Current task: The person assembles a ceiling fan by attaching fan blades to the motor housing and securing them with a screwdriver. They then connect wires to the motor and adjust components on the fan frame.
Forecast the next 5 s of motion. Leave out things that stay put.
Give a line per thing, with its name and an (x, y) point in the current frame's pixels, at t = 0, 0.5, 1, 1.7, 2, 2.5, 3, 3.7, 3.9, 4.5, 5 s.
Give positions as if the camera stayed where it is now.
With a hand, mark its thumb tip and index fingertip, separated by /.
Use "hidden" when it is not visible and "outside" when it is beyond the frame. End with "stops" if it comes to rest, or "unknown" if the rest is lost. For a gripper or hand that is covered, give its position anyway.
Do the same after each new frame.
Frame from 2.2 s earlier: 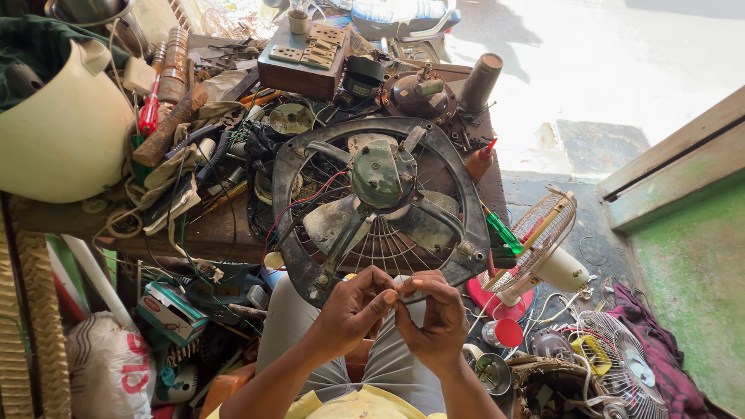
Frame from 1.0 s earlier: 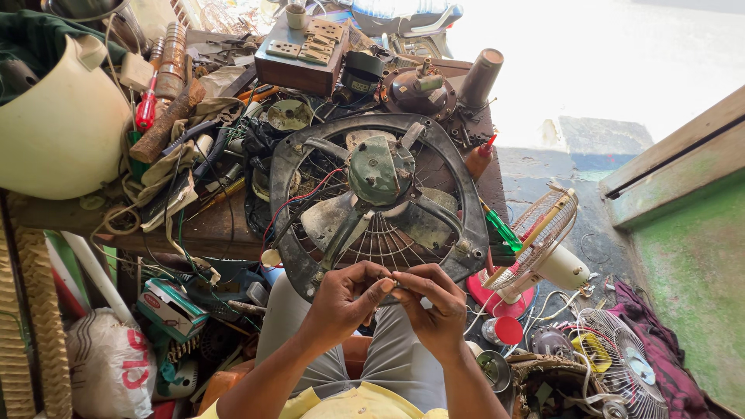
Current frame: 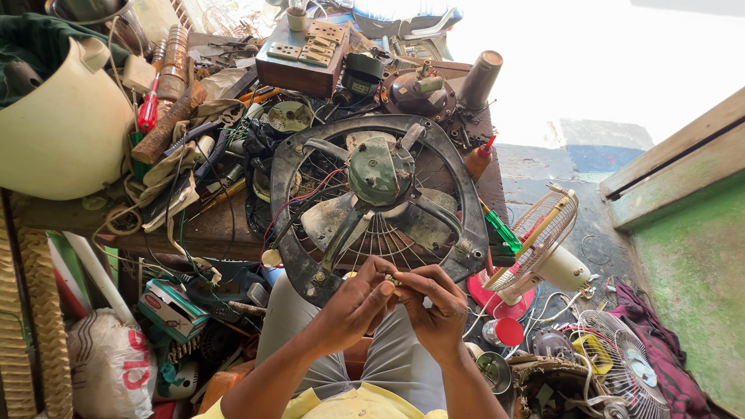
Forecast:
small metal screw: (396, 280) (393, 255) (389, 257) (393, 258) (404, 252) (423, 176) (420, 185) (421, 190) (419, 196) hidden hidden
left hand: (388, 281)/(393, 282) (392, 259)/(393, 256) (388, 264)/(389, 255) (386, 262)/(395, 255) (377, 254)/(388, 248) (386, 222)/(393, 218) (400, 212)/(406, 205) (399, 217)/(405, 210) (402, 215)/(406, 210) (407, 215)/(412, 207) (404, 215)/(413, 204)
right hand: (396, 286)/(398, 273) (394, 266)/(399, 248) (397, 264)/(396, 254) (397, 264)/(400, 252) (412, 259)/(418, 247) (433, 177)/(433, 171) (425, 189)/(416, 191) (430, 187)/(418, 198) (425, 197)/(418, 195) (420, 217)/(409, 206) (425, 198)/(424, 188)

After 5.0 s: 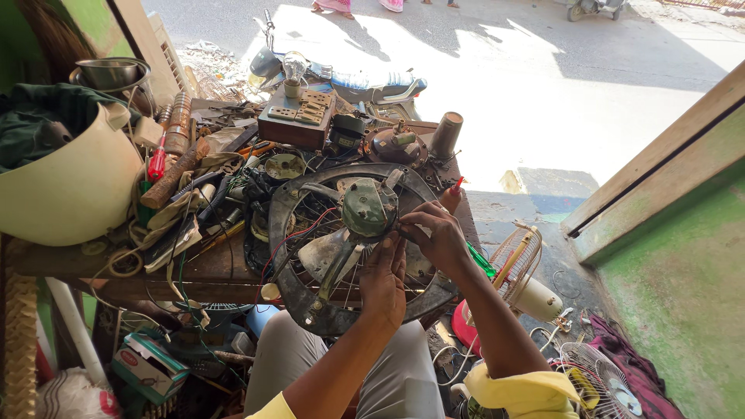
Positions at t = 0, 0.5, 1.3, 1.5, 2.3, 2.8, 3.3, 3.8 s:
left hand: (386, 246)/(394, 236) (388, 247)/(395, 237) (375, 248)/(388, 243) (372, 243)/(384, 243) (366, 241)/(383, 236) (365, 246)/(383, 235) (366, 246)/(382, 235) (365, 246)/(378, 249)
right hand: (404, 229)/(402, 220) (401, 231)/(398, 223) (385, 260)/(384, 244) (387, 254)/(387, 243) (401, 232)/(403, 224) (398, 232)/(403, 224) (394, 231)/(402, 224) (396, 239)/(404, 231)

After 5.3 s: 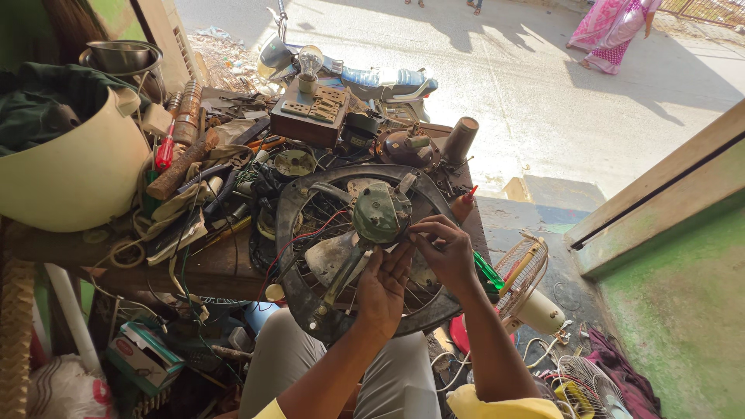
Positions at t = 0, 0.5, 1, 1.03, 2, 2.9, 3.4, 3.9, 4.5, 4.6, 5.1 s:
small metal screw: (410, 233) (409, 232) (408, 232) (408, 232) (409, 234) (409, 235) (408, 233) hidden hidden hidden (482, 255)
left hand: (375, 249)/(394, 241) (388, 259)/(398, 242) (391, 261)/(397, 243) (392, 260)/(397, 243) (391, 262)/(391, 254) (391, 264)/(394, 244) (394, 265)/(399, 244) (396, 263)/(398, 247) (394, 258)/(397, 246) (392, 259)/(395, 248) (418, 324)/(417, 297)
right hand: (412, 238)/(409, 228) (411, 237)/(408, 227) (411, 235)/(410, 226) (412, 235)/(410, 226) (411, 238)/(411, 230) (412, 238)/(410, 229) (413, 238)/(409, 228) (413, 234)/(412, 227) (414, 235)/(413, 227) (415, 235)/(416, 225) (490, 242)/(494, 234)

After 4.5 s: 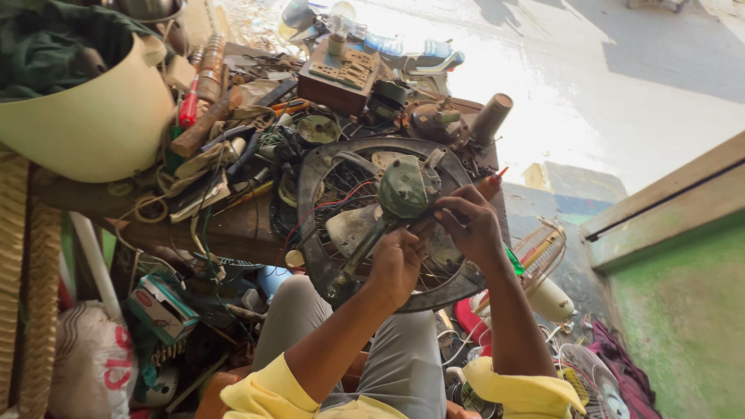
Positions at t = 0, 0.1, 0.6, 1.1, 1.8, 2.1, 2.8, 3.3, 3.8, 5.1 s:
small metal screw: hidden hidden (503, 240) (492, 271) (479, 275) (509, 292) (493, 292) (477, 282) (467, 285) (463, 284)
left hand: (413, 236)/(417, 224) (411, 237)/(415, 226) (436, 302)/(435, 276) (416, 318)/(415, 300) (396, 320)/(392, 303) (401, 332)/(396, 313) (361, 311)/(349, 295) (247, 270)/(226, 262) (248, 251)/(236, 241) (256, 169)/(253, 168)
right hand: (436, 215)/(436, 206) (437, 214)/(439, 204) (513, 228)/(518, 220) (500, 259)/(506, 253) (489, 272)/(494, 266) (526, 277)/(533, 274) (507, 287)/(514, 282) (482, 285)/(487, 280) (470, 288)/(475, 282) (464, 290)/(469, 284)

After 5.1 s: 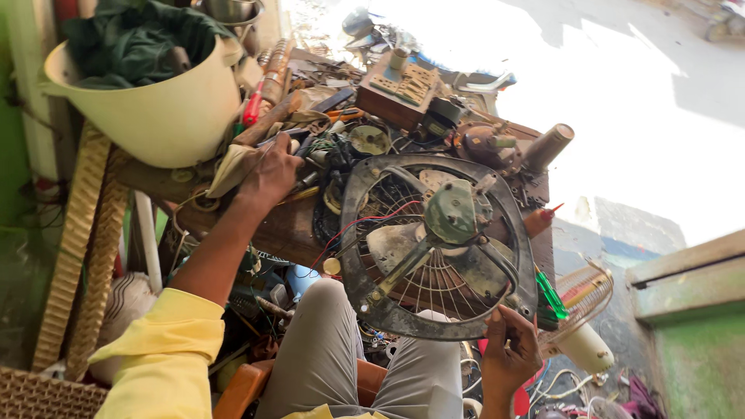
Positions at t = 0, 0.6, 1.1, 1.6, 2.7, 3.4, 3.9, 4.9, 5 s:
small metal screw: (496, 307) (490, 306) (434, 309) (428, 303) (436, 310) stops
left hand: (300, 165)/(298, 164) (289, 159)/(292, 160) (387, 284)/(390, 274) (420, 307)/(428, 291) (429, 304)/(421, 307) (436, 354)/(420, 310) (440, 348)/(424, 306) (432, 301)/(427, 304) (432, 300)/(427, 306)
right hand: (496, 314)/(503, 308) (490, 313)/(497, 307) (438, 315)/(443, 303) (431, 307)/(430, 294) (431, 312)/(439, 300) (439, 312)/(443, 302) (440, 312)/(446, 302) (431, 311)/(439, 296) (429, 312)/(440, 292)

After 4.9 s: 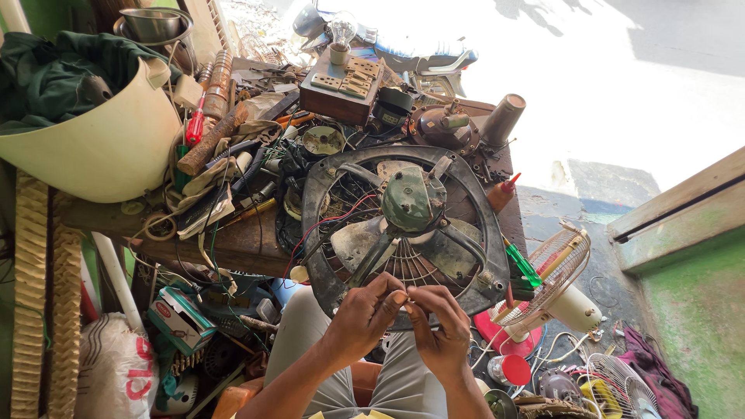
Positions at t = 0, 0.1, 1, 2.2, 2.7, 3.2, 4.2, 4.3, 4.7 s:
left hand: (404, 293)/(402, 297) (404, 292)/(402, 298) (406, 298)/(402, 293) (401, 300)/(411, 300) (404, 310)/(412, 312) (400, 302)/(412, 296) (392, 296)/(404, 287) (393, 297)/(403, 284) (387, 300)/(400, 290)
right hand: (407, 303)/(412, 287) (406, 304)/(413, 283) (411, 301)/(414, 287) (414, 306)/(414, 289) (417, 314)/(412, 298) (416, 301)/(412, 286) (409, 299)/(411, 292) (405, 299)/(404, 291) (405, 306)/(393, 292)

